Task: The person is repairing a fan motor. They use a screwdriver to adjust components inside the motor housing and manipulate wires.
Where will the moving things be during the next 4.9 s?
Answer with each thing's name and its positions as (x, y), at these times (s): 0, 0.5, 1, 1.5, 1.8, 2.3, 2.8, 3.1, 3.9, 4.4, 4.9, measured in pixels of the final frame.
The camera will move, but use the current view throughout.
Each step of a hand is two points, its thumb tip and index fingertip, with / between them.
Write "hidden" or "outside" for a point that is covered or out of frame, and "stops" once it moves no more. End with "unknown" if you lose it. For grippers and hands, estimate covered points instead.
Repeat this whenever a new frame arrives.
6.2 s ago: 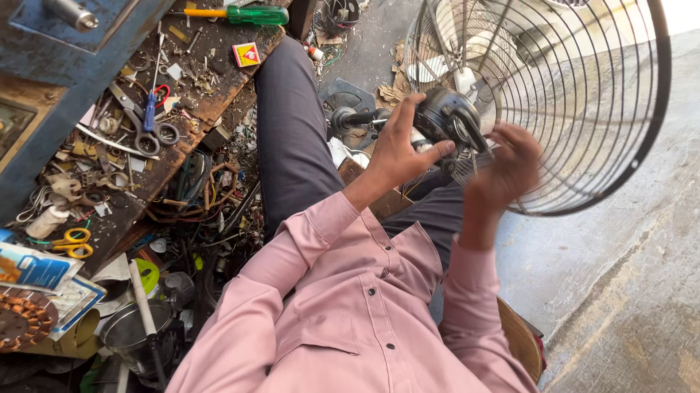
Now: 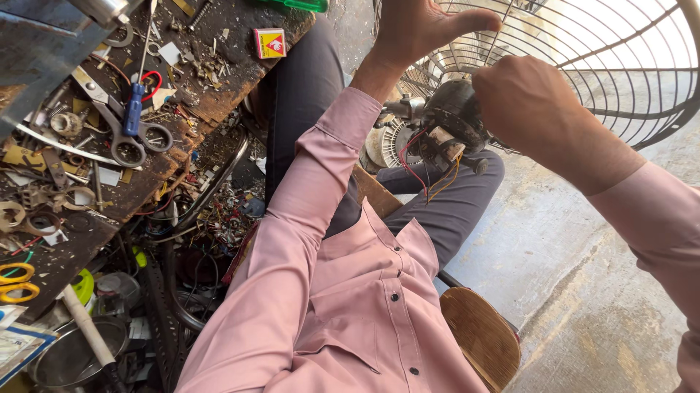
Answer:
fan motor with wire guard: hidden hidden (448, 113) (481, 79) (502, 70) (545, 56) (534, 74) (528, 74) (525, 75) (526, 75) (520, 75)
blue-handled screwdriver: (136, 98) (136, 98) (136, 98) (136, 98) (295, 81) (575, 52) hidden hidden (538, 75) (509, 82) (510, 72)
right hand: (494, 94)/(496, 101) (497, 101)/(500, 105) (454, 91)/(464, 91) (209, 86)/(154, 62) (176, 140)/(138, 125) (527, 71)/(563, 39) (520, 63)/(541, 48) (554, 57)/(575, 50) (570, 58)/(590, 53) (560, 48)/(550, 30) (573, 32)/(574, 21)

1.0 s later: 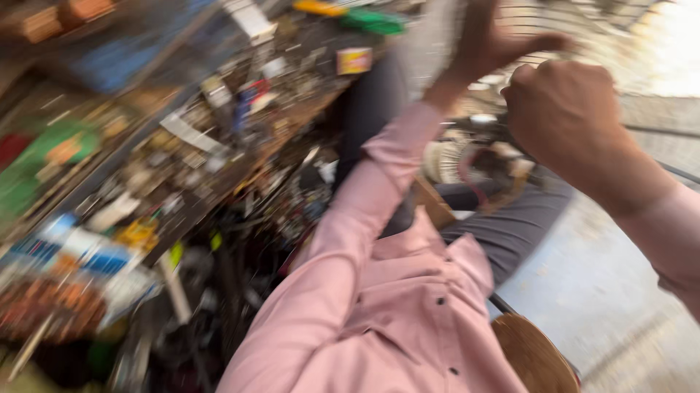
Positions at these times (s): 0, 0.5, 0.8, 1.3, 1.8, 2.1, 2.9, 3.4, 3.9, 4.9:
fan motor with wire guard: (509, 126) (546, 93) (569, 84) (620, 72) (607, 90) (600, 91) (596, 91) (597, 91) (590, 91) (590, 92)
blue-handled screwdriver: (243, 109) (243, 109) (364, 95) (644, 63) hidden hidden (609, 89) (578, 97) (579, 88) (566, 99)
left hand: (549, 43)/outside (545, 47)/outside (570, 40)/outside (570, 26)/outside (564, 29)/outside (555, 35)/outside (565, 39)/outside stops
right hand: (515, 102)/(527, 103) (291, 86)/(253, 64) (260, 129)/(234, 113) (588, 81)/(628, 50) (586, 76)/(612, 62) (625, 71)/(650, 64) (643, 72)/(667, 68) (635, 63)/(624, 45) (649, 47)/(653, 36) (642, 64)/(683, 88)

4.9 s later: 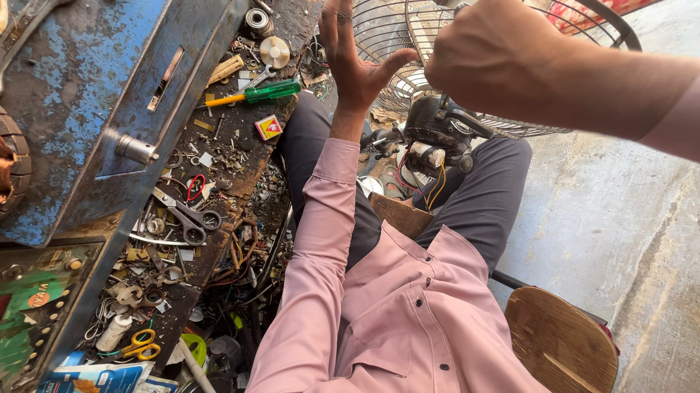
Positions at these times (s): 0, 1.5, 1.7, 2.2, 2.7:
fan motor with wire guard: (454, 90) (419, 83) (439, 90) (478, 75) (442, 54)
blue-handled screwdriver: (443, 100) hidden (249, 64) (249, 64) hidden
left hand: (415, 58)/outside (409, 42)/outside (399, 50)/(347, 15) (375, 39)/(334, 19) (371, 93)/(388, 93)
right hand: (462, 63)/(498, 69) (232, 159)/(230, 154) (221, 184)/(218, 173) (451, 179)/(456, 169) (433, 109)/(442, 98)

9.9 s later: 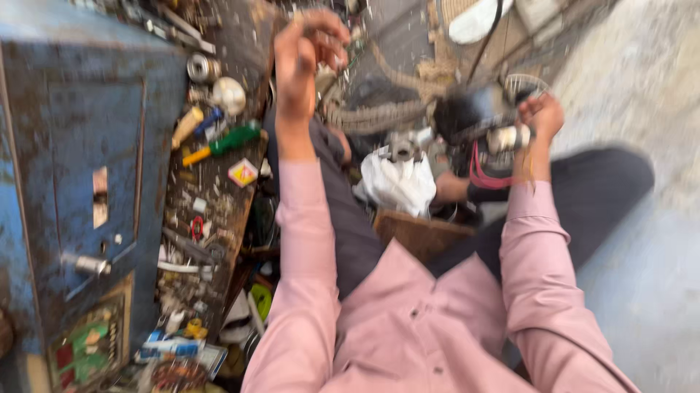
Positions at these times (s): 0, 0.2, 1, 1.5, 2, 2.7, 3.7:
fan motor with wire guard: (459, 87) (522, 50) (530, 44) (516, 50) (518, 52) (497, 74) hidden
left hand: (303, 55)/(337, 31) (343, 43)/(371, 25) (367, 60)/(401, 40) (363, 53)/(393, 42) (369, 37)/(394, 32) (374, 67)/(362, 70) (361, 284)/(365, 252)
right hand: (543, 95)/(542, 91) (487, 64)/(491, 56) (428, 18)/outside (420, 2)/outside (423, 4)/(422, 0) (435, 57)/(437, 53) (438, 262)/(451, 261)

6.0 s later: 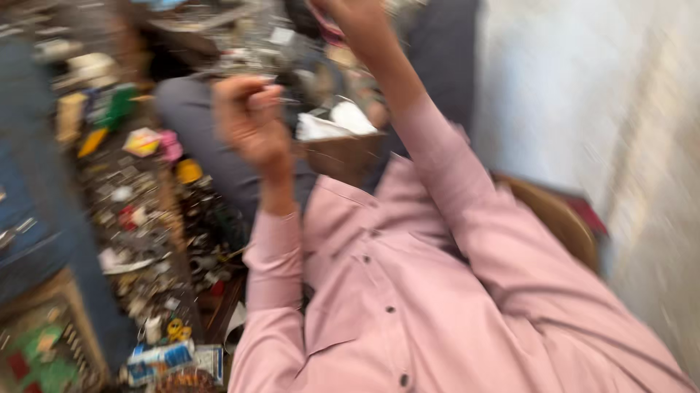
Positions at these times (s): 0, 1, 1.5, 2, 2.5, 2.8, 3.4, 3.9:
fan motor with wire guard: hidden (305, 34) (305, 34) (305, 34) (311, 15) (301, 5) (299, 15) (303, 12)
small screw: hidden (317, 94) (327, 104) (330, 100) hidden hidden hidden hidden
left hand: (279, 94)/(271, 84) (312, 99)/(308, 99) (326, 112)/(317, 105) (324, 99)/(314, 100) (254, 22)/(233, 33) (250, 29)/(203, 26) (251, 21)/(213, 21) (258, 14)/(228, 27)
right hand: (320, 11)/(334, 24) (328, 99)/(327, 92) (337, 100)/(334, 95) (339, 101)/(335, 90) (322, 16)/(318, 12) (309, 24)/(307, 20) (302, 34)/(305, 33) (302, 32)/(301, 32)

